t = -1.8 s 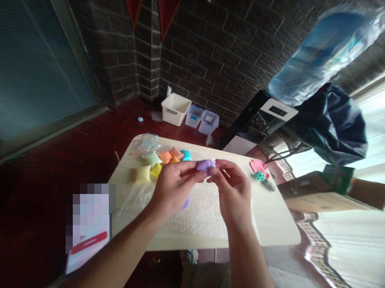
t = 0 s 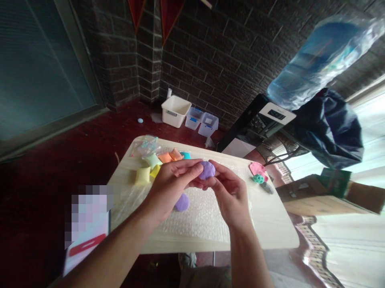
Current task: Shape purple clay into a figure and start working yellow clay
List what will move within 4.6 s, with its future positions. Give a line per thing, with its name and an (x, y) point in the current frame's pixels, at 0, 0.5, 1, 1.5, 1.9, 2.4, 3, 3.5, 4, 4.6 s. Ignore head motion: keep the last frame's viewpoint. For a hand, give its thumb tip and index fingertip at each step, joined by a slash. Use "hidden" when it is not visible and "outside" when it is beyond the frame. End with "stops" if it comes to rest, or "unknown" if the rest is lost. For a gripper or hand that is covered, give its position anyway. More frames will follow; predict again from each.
small purple clay piece: (207, 170) (211, 171) (210, 170) (209, 170) (213, 173) (213, 175) (207, 171) (201, 171) (199, 168) (202, 168)
left hand: (208, 166)/(208, 161) (213, 176)/(209, 163) (212, 173)/(208, 162) (215, 178)/(211, 164) (216, 176)/(214, 165) (214, 176)/(213, 168) (206, 172)/(209, 164) (200, 171)/(201, 155) (202, 172)/(203, 159) (206, 172)/(202, 160)
right hand: (210, 179)/(211, 163) (210, 178)/(210, 169) (216, 174)/(211, 166) (214, 175)/(216, 167) (215, 175)/(215, 165) (222, 171)/(219, 165) (211, 174)/(208, 162) (204, 175)/(200, 164) (203, 173)/(204, 163) (204, 173)/(205, 163)

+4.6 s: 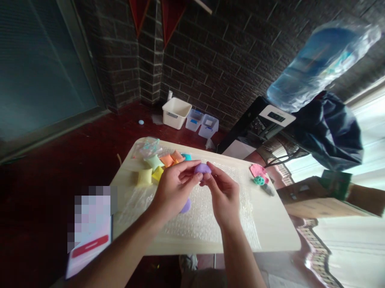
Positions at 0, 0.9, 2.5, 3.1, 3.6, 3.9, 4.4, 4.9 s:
small purple clay piece: (202, 170) (206, 173) (198, 173) (191, 198) (181, 203) (183, 202) (183, 203) (182, 205)
left hand: (207, 174)/(203, 162) (206, 175)/(207, 166) (202, 174)/(202, 168) (180, 179)/(181, 186) (181, 183)/(181, 191) (181, 185)/(182, 192) stops
right hand: (204, 175)/(205, 165) (207, 174)/(207, 166) (196, 183)/(201, 163) (190, 203)/(189, 189) (183, 210)/(178, 199) (185, 210)/(179, 199) (187, 211)/(180, 199) (182, 211)/(177, 203)

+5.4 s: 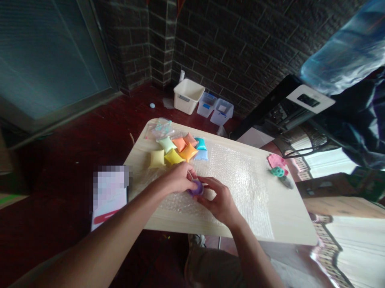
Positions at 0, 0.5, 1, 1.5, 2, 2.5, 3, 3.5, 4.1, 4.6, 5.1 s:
small purple clay piece: (197, 186) (196, 186) (195, 186) (194, 189) (197, 186) (207, 182) (217, 176) (206, 173) (204, 174) (201, 174) (207, 178)
large purple clay piece: (194, 192) (194, 192) (194, 192) (194, 192) (195, 193) (208, 186) (223, 177) (211, 174) (201, 176) (191, 177) (208, 178)
left hand: (195, 187)/(196, 180) (194, 188)/(193, 181) (193, 188)/(193, 182) (193, 188)/(194, 185) (196, 192)/(196, 181) (203, 194)/(205, 181) (220, 183)/(220, 179) (202, 150)/(216, 161) (209, 159)/(220, 162) (202, 158)/(208, 167) (205, 156)/(217, 160)
right hand: (196, 195)/(195, 180) (199, 190)/(196, 185) (200, 191)/(193, 183) (200, 191)/(191, 183) (199, 192)/(199, 175) (202, 196)/(202, 182) (215, 188)/(214, 178) (213, 172)/(207, 172) (207, 172)/(204, 151) (205, 171)/(199, 147) (205, 176)/(199, 150)

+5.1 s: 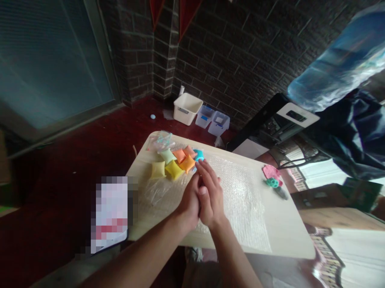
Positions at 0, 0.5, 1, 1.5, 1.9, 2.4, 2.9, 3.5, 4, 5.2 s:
small purple clay piece: (205, 189) (211, 193) (210, 194) (210, 195) (208, 195) (200, 185) (199, 183) (202, 184) (216, 176) (216, 174)
large purple clay piece: (203, 191) (209, 193) (207, 194) (205, 195) (204, 195) (197, 189) (197, 187) (197, 183) (219, 173) (212, 172)
right hand: (203, 188)/(198, 163) (213, 180)/(201, 170) unknown

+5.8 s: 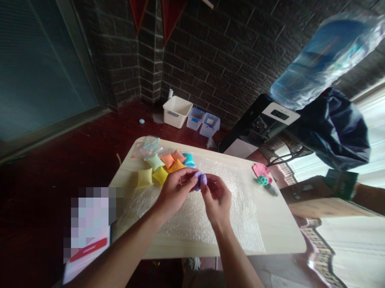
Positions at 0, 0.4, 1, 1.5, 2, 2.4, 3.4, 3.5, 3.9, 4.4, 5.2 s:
small purple clay piece: (203, 180) (208, 179) (191, 197) (194, 199) stops
large purple clay piece: (198, 180) (192, 177) (190, 174) (199, 180) (203, 183) (205, 185) (206, 185) stops
left hand: (202, 177)/(202, 171) (193, 169)/(193, 166) (196, 173)/(195, 167) (205, 184)/(201, 171) (209, 189)/(206, 177) (208, 189)/(209, 179) (207, 185)/(209, 183) stops
right hand: (201, 183)/(202, 179) (211, 178)/(207, 175) (189, 203)/(192, 190) (204, 185)/(202, 182) (206, 185)/(205, 182) (208, 184)/(207, 180) (210, 188)/(211, 180) (208, 190)/(210, 182) (211, 188)/(212, 183) (211, 188)/(211, 182) (210, 189)/(212, 180)

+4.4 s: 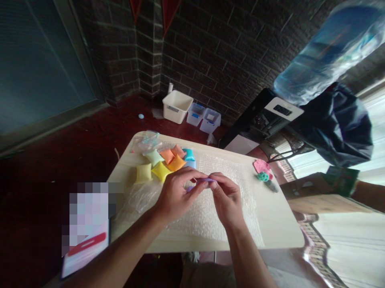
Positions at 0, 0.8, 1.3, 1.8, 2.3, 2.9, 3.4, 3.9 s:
large purple clay piece: (206, 182) (209, 181) (207, 177) (206, 185) (205, 184) (202, 179) (203, 180) (202, 190)
left hand: (209, 182)/(210, 180) (207, 181)/(208, 178) (203, 180)/(206, 173) (208, 181)/(208, 176) (207, 181)/(207, 176) (202, 175)/(202, 169) (204, 177)/(203, 168) (203, 180)/(208, 172)
right hand: (212, 184)/(212, 177) (210, 185)/(213, 175) (213, 183)/(216, 176) (212, 178)/(212, 176) (210, 178)/(209, 175) (210, 178)/(210, 175) (207, 178)/(203, 177) (203, 179)/(199, 182)

